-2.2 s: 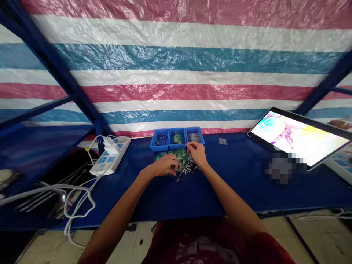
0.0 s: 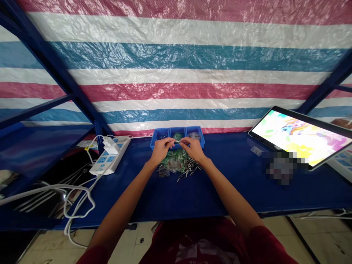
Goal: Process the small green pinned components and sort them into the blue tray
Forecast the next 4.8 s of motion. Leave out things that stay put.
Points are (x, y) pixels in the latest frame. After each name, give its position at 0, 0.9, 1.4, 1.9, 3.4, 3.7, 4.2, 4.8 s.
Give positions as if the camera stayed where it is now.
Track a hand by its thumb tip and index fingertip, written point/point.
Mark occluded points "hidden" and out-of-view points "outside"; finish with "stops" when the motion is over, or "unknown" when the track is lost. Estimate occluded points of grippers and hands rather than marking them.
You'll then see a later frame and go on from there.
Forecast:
small pinned component: (177, 142) (178, 145) (179, 146) (180, 146) (163, 138) hidden hidden hidden
left hand: (174, 141)/(176, 143) (174, 146)/(176, 148) (177, 147)/(177, 146) (174, 145)/(175, 144) (162, 135)/(165, 140) (171, 146)/(171, 148) (175, 150)/(175, 152) (175, 148)/(174, 145)
right hand: (180, 143)/(179, 143) (181, 146)/(180, 146) (182, 147)/(179, 148) (183, 145)/(180, 146) (185, 144)/(183, 152) (185, 148)/(185, 150) (184, 151)/(183, 153) (183, 146)/(179, 142)

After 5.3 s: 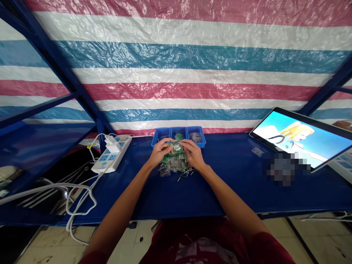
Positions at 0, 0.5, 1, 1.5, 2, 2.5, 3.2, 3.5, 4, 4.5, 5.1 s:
left hand: (174, 147)/(175, 142) (178, 149)/(175, 153) (178, 147)/(174, 152) (177, 149)/(179, 146) (178, 148)/(176, 151) (168, 138)/(171, 144) (170, 142)/(170, 145) (177, 158)/(174, 154) (177, 185)/(179, 157) (179, 175)/(177, 155) (178, 167)/(178, 154)
right hand: (185, 147)/(177, 144) (183, 147)/(180, 145) (183, 147)/(178, 147) (184, 146)/(180, 146) (185, 146)/(178, 141) (180, 150)/(178, 151) (189, 143)/(188, 145) (191, 162)/(191, 160) (186, 185)/(183, 157) (183, 173)/(183, 154) unknown

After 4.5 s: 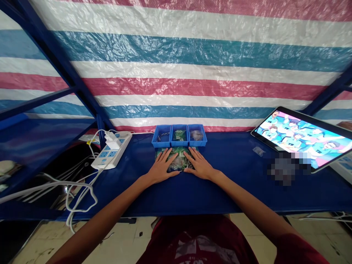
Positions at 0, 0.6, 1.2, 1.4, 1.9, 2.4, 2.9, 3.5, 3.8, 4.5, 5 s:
left hand: (179, 172)/(178, 153) (178, 165)/(178, 152) (176, 180)/(179, 154) (176, 180)/(179, 157) (176, 171)/(177, 168) (189, 213)/(188, 208) (183, 152)/(182, 155) (176, 146)/(176, 146) (178, 156)/(176, 156) (182, 168)/(179, 166) (184, 169)/(181, 171)

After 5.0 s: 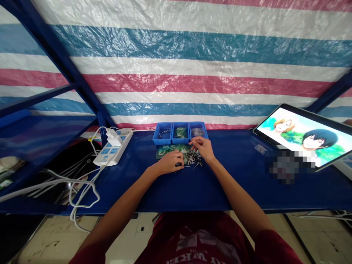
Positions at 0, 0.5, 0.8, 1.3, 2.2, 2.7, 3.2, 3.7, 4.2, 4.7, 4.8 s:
left hand: (184, 167)/(182, 168) (179, 172)/(172, 170) (178, 172)/(173, 171) (175, 171)/(175, 172) (177, 140)/(178, 141) (176, 143)/(179, 143) stops
right hand: (192, 140)/(193, 140) (201, 136)/(198, 133) (193, 141)/(191, 139) (191, 141)/(188, 141) (185, 142)/(183, 141) (184, 144)/(183, 145) (184, 143)/(184, 149) (184, 143)/(181, 147) (187, 141)/(184, 146) (181, 147)/(179, 147) (181, 148)/(178, 148)

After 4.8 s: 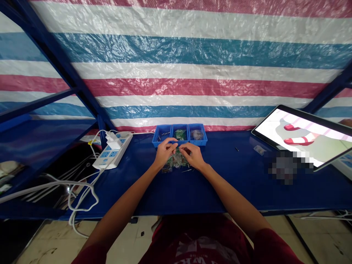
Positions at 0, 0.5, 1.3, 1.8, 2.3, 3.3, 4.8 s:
small pinned component: (178, 147) (180, 144) (180, 145) (181, 144) (178, 147) (173, 138) hidden
left hand: (178, 144)/(178, 142) (178, 145)/(178, 144) (178, 144)/(178, 144) (179, 146)/(180, 144) (177, 144)/(177, 141) (172, 141)/(172, 139) (178, 155)/(177, 154)
right hand: (180, 149)/(178, 150) (184, 144)/(183, 147) (184, 145)/(182, 151) (185, 144)/(181, 145) (180, 148)/(179, 151) (187, 143)/(183, 144) (186, 144)/(182, 146)

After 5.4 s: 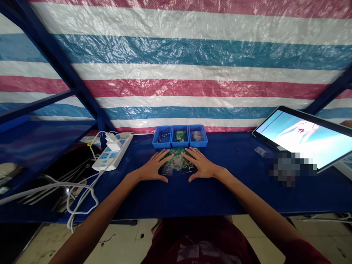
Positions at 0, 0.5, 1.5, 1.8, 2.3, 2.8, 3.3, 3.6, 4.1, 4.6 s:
small clear plastic bag: hidden hidden hidden hidden (178, 139) (182, 144) (182, 146) stops
left hand: (168, 182)/(174, 154) (175, 167)/(175, 152) (172, 163)/(170, 158) (170, 157)/(169, 159) (179, 141)/(180, 137) (181, 146)/(180, 145) (180, 146)/(178, 151) stops
right hand: (188, 182)/(181, 153) (183, 168)/(181, 151) (183, 166)/(181, 150) (184, 165)/(182, 150) (185, 139)/(184, 142) (184, 144)/(185, 145) (189, 144)/(181, 137) (186, 147)/(181, 146) (183, 147)/(182, 149) (183, 148)/(180, 145)

